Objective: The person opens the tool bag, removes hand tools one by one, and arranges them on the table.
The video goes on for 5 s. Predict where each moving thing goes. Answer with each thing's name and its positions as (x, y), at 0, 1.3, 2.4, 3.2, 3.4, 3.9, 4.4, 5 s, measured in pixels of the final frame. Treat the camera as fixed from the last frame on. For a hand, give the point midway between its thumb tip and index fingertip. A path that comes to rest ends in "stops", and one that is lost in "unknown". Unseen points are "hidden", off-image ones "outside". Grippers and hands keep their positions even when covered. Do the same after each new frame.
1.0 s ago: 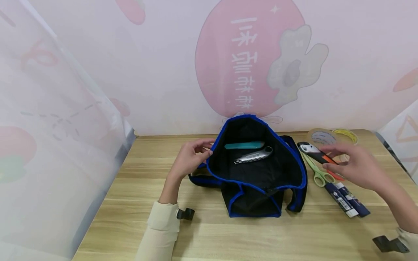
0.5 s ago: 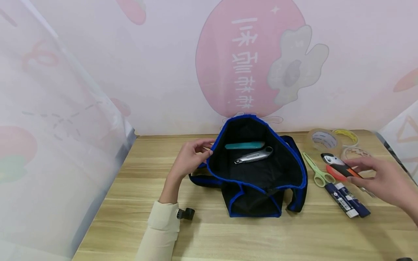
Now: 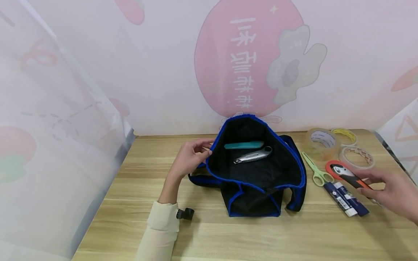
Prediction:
black and orange utility knife: (356, 182) (369, 202) stops
right hand: (346, 182) (354, 194) (318, 164) (285, 152) (275, 152) (257, 153) (243, 156) (239, 156)

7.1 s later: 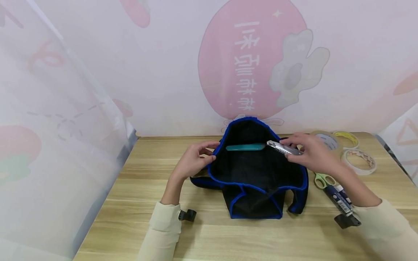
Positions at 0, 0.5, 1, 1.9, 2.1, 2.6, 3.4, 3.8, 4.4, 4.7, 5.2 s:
silver utility knife: (287, 150) (310, 156) (334, 165) (364, 181) (372, 185) (377, 191) (384, 201) stops
right hand: (274, 149) (297, 155) (320, 163) (349, 179) (356, 182) (361, 186) (358, 183) (347, 177) (319, 163) (306, 159) (285, 153)

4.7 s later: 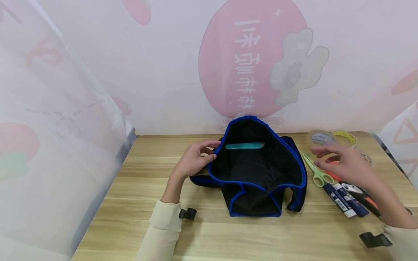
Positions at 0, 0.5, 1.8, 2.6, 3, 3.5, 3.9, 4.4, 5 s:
teal utility knife: (245, 146) (245, 146) (245, 146) (245, 146) (242, 146) (242, 146) (243, 151) (242, 154) (242, 157)
right hand: (305, 157) (285, 151) (242, 155) (231, 155) (231, 155) (231, 153) (232, 153) (233, 154) (233, 159)

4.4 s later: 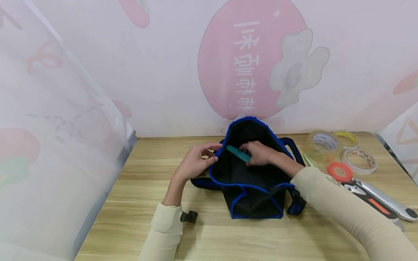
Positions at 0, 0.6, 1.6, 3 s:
teal utility knife: (243, 156) (242, 159) (259, 152) (348, 170)
right hand: (234, 156) (234, 161) (254, 154) (340, 174)

